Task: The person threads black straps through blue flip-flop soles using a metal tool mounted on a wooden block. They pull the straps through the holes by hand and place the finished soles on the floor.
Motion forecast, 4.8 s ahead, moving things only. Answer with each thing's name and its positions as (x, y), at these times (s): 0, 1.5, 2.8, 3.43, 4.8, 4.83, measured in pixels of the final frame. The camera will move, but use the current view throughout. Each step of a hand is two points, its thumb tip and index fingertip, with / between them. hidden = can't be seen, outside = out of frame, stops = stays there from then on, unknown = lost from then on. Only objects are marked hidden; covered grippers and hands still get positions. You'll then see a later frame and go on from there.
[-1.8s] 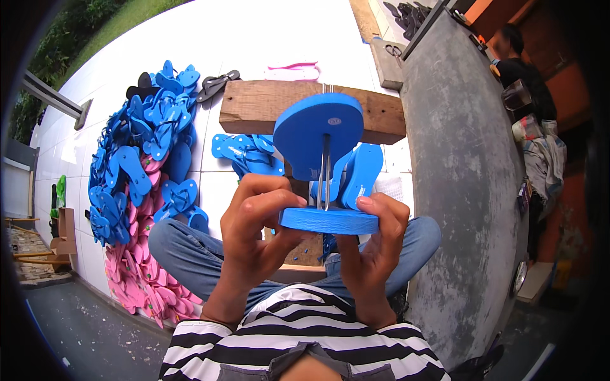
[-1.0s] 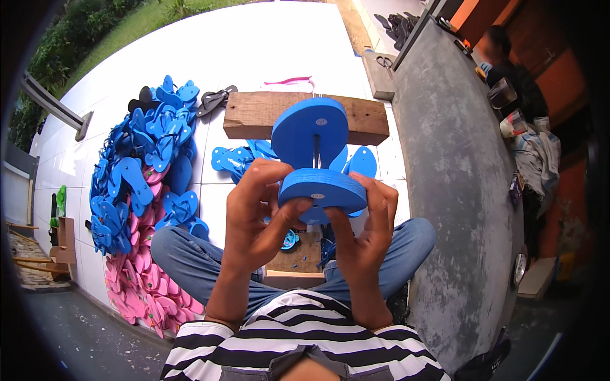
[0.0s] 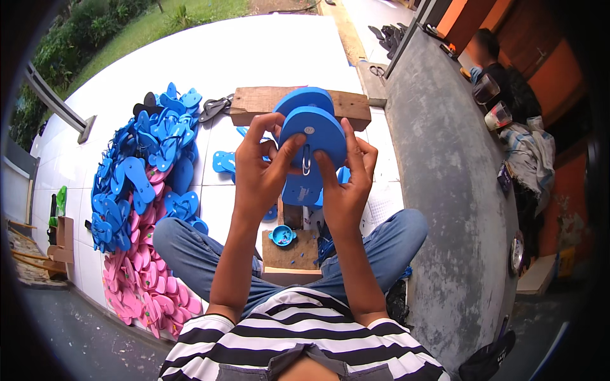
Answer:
blue flip-flop sole: (311, 152) (310, 133) stops
dark blue flip-flop strap: hidden hidden hidden (303, 234) (345, 237) (347, 235)
bunch of dark blue straps: (326, 248) (326, 248) (322, 235) stops
left hand: (303, 139)/(290, 125) (289, 197)/(288, 190) (322, 251)/(321, 228) (312, 236)/(316, 237) (353, 254)/(352, 249) (354, 255)/(354, 250)
right hand: (318, 156)/(343, 125) (305, 192)/(311, 190) (321, 231)/(321, 231) (327, 246)/(328, 241) (346, 224)/(342, 222) (347, 222)/(343, 220)

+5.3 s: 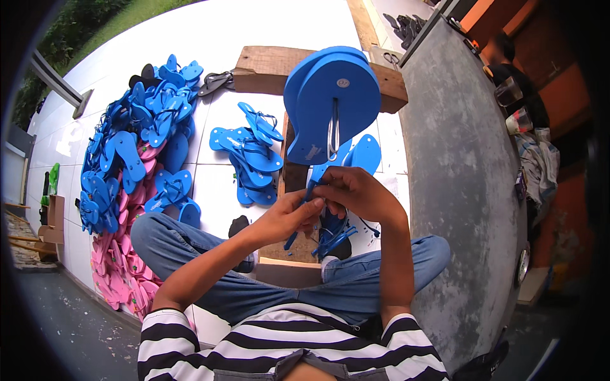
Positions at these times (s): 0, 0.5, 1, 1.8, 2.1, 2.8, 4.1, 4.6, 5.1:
dark blue flip-flop strap: (309, 195) (303, 200) (238, 179) (222, 182) (179, 181) (249, 169) (285, 190) (286, 197) (307, 248)
dark blue flip-flop strap: (297, 227) (315, 215) (266, 202) (241, 197) (192, 179) (259, 160) (317, 192) (345, 181) (337, 214)
bunch of dark blue straps: (334, 231) (332, 233) (311, 238) (320, 238) (326, 232) (330, 233) (344, 234) stops
left hand: (320, 202)/(325, 207) (324, 212)/(323, 216) (245, 172)/(248, 187) (209, 157)/(220, 170) (155, 153)/(166, 161) (271, 173)/(272, 177) (285, 193)/(290, 199) (277, 198)/(285, 210) (313, 237)/(311, 240)
right hand: (320, 192)/(321, 193) (326, 176)/(321, 172) (309, 244)/(312, 236) (318, 235)/(329, 239) (328, 238)/(341, 240) (331, 234)/(327, 230) (330, 200)/(329, 211) (356, 180)/(340, 184) (333, 193)/(326, 198)

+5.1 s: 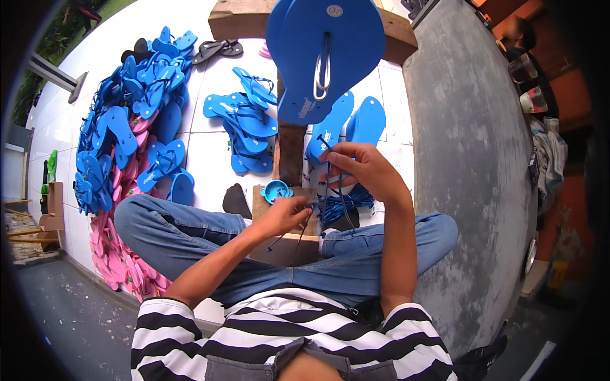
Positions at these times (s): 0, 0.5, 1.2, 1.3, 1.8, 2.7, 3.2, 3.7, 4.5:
blue flip-flop sole: (327, 48) (327, 48) (327, 48) (327, 48) (327, 48) (327, 48) (331, 50) (333, 50) (331, 64)
dark blue flip-flop strap: (303, 219) (274, 163) (255, 159) (255, 159) (267, 168) (337, 119) (319, 111) (430, 182) (345, 131)
dark blue flip-flop strap: (335, 181) (297, 230) stops
left hand: (310, 208)/(308, 210) (266, 147)/(265, 148) (241, 140)/(245, 139) (241, 140)/(245, 138) (264, 146)/(275, 141) (332, 188)/(328, 147) (291, 46)/outside (315, 32)/outside (326, 61)/(323, 31)
right hand: (331, 157)/(323, 163) (301, 211)/(304, 214) (284, 188)/(289, 180) (282, 189)/(288, 180) (285, 183)/(285, 186) (342, 125)/(335, 112) (321, 135)/(326, 114) (341, 105)/(340, 85) (337, 63)/(336, 44)

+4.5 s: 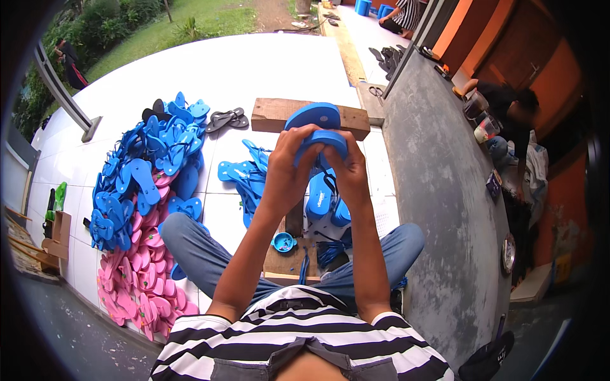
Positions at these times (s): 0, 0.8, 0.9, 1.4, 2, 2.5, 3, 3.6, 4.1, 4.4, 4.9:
blue flip-flop sole: (320, 148) (320, 152) (318, 148) (317, 152) (320, 156) (319, 233) (300, 198) (337, 210) (326, 197) (329, 145) (323, 144)
dark blue flip-flop strap: (330, 186) (322, 177) (323, 177) (332, 184) (330, 233) (327, 273) (312, 257) (312, 236) (312, 217) (312, 204) (312, 198)
left hand: (317, 147)/(315, 130) (316, 147)/(313, 133) (317, 146)/(314, 132) (322, 145)/(323, 129) (327, 147)/(327, 144) (327, 223)/(324, 214) (301, 192)/(297, 175) (302, 215)/(297, 190) (310, 189)/(306, 171) (314, 141)/(299, 133) (308, 213)/(307, 204)
right hand: (323, 148)/(322, 135) (322, 150)/(325, 139) (323, 149)/(326, 137) (322, 179)/(326, 168) (322, 159)/(327, 137) (328, 228)/(340, 210) (310, 220)/(300, 237) (326, 207)/(342, 191) (316, 194)/(334, 174) (319, 157)/(356, 135) (307, 212)/(316, 205)

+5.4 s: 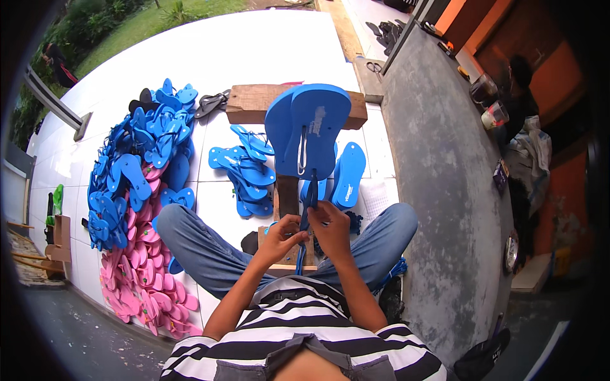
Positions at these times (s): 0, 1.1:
left hand: (305, 233)/(304, 221) (302, 183)/(304, 188)
right hand: (308, 212)/(312, 206) (326, 186)/(317, 179)

